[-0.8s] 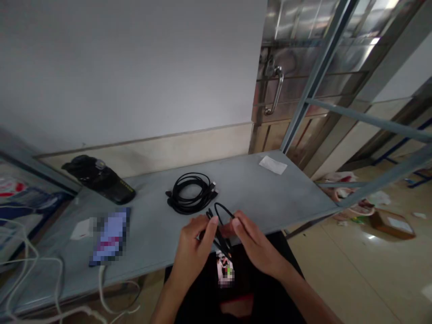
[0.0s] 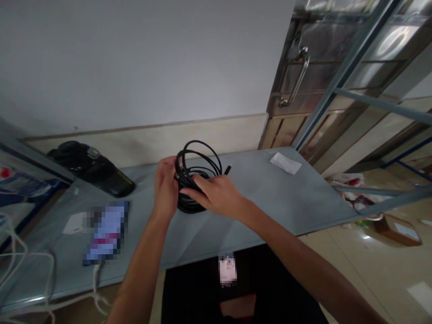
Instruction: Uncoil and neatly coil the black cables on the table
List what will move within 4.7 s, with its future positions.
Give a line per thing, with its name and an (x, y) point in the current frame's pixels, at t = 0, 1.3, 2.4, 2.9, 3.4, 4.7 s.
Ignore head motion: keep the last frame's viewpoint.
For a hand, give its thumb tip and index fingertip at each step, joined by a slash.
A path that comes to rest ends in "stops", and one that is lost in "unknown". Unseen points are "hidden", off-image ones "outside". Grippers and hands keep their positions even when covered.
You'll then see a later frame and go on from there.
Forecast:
black cable: (198, 167) (197, 187) (225, 182) (241, 180) stops
black cable: (196, 193) hidden (223, 184) hidden hidden hidden
left hand: (173, 161)/(179, 162) (183, 171)/(186, 173) (176, 171)/(179, 173) (175, 171)/(176, 172) (161, 168)/(166, 171) (156, 171)/(160, 174)
right hand: (181, 194)/(190, 186) (191, 217)/(193, 198) (222, 204)/(228, 196) (267, 157)/(268, 168) (273, 156)/(276, 170) (235, 279)/(234, 256)

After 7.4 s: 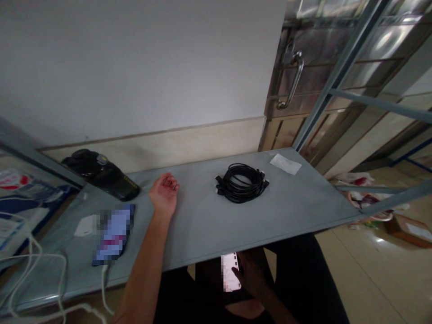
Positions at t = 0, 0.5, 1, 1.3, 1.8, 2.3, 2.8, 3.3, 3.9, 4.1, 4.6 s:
black cable: (242, 181) (242, 181) (242, 181) (242, 181) (242, 181) (244, 182) (257, 177) (288, 102) (205, 167) (194, 180) (192, 178)
left hand: (164, 175)/(168, 176) (164, 174)/(168, 176) (164, 175)/(167, 176) (165, 174)/(167, 176) (174, 178)/(169, 179) (171, 174)/(170, 179) (173, 174)/(173, 179) (172, 176)/(172, 179) (187, 177)/(196, 172) (183, 173)/(193, 173) (184, 168)/(189, 176)
right hand: (236, 269)/(233, 251) (239, 268)/(236, 249) (241, 264)/(237, 260) (244, 265)/(239, 265) (253, 233)/(251, 229) (235, 204)/(244, 195) (258, 178)/(260, 182) (329, 49)/(303, 93) (208, 154)/(206, 164) (200, 175)/(201, 182) (203, 176)/(203, 183)

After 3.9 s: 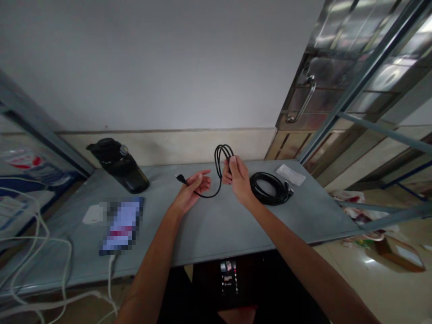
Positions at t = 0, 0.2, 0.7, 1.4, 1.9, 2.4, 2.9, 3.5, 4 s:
black cable: (221, 167) (208, 179) (205, 176) (227, 171) (244, 166) (204, 183) stops
left hand: (202, 175)/(209, 172) (198, 171)/(206, 172) (197, 167)/(202, 175) (175, 167)/(179, 167) (172, 168)/(177, 167) (187, 170)/(196, 172) (199, 179)/(191, 171) (193, 179)/(194, 171) (192, 173)/(190, 173)
right hand: (232, 155)/(225, 165) (216, 174)/(214, 182) (217, 177)/(215, 184) (298, 165)/(288, 173) (370, 167)/(356, 178) (220, 182)/(215, 182) (200, 204)/(200, 202) (227, 292)/(220, 294) (234, 296)/(231, 277)

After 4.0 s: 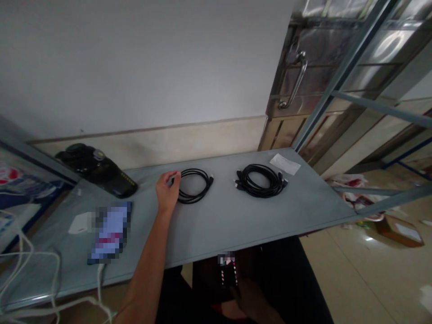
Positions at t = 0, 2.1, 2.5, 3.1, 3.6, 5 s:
black cable: (261, 180) (261, 180) (261, 180) (261, 180) (258, 177) (238, 241)
left hand: (179, 173)/(178, 173) (171, 171)/(171, 173) (172, 171)/(172, 173) (181, 172)/(181, 174) (182, 173)/(182, 173) (115, 274)/(129, 264)
right hand: (233, 289)/(230, 271) (225, 312)/(218, 295) unknown

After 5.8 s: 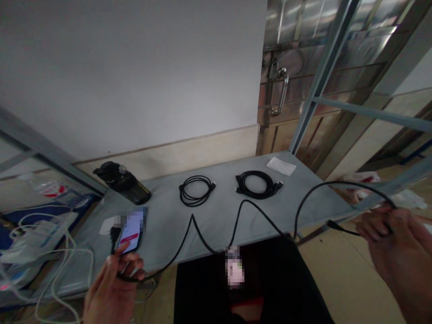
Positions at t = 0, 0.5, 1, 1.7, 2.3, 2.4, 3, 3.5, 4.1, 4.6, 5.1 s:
black cable: (238, 225) (196, 234) (189, 225) (198, 189) stops
black cable: (257, 184) (257, 184) (257, 184) (257, 184) (257, 184) (257, 184) (257, 184) (257, 183) (270, 174) (287, 172) (279, 173)
left hand: (121, 253)/(129, 246) (169, 236)/(177, 230) unknown
right hand: (391, 207)/(380, 219) (212, 250)/(203, 247) (181, 265)/(180, 253) (193, 212)/(198, 199) (195, 204)/(199, 198) (197, 202)/(198, 196) (228, 189)/(228, 185) (247, 195)/(250, 194) (268, 180)/(270, 182) (294, 176)/(290, 181) (294, 176)/(286, 180)

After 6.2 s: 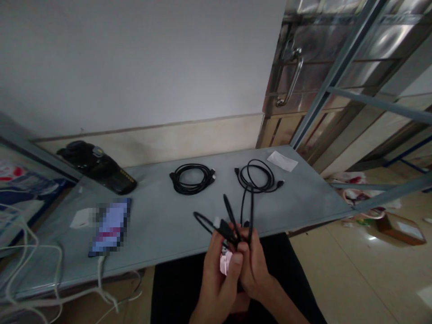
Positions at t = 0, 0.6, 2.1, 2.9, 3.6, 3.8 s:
black cable: (229, 225) (212, 239) (240, 231) (169, 233) (189, 169) (188, 171)
left hand: (235, 254)/(231, 228) (206, 246)/(209, 242) (120, 240)/(131, 247) (148, 220)/(160, 219) (179, 161)/(183, 163) (179, 162)/(182, 163)
right hand: (239, 245)/(228, 234) (217, 255)/(207, 243) unknown

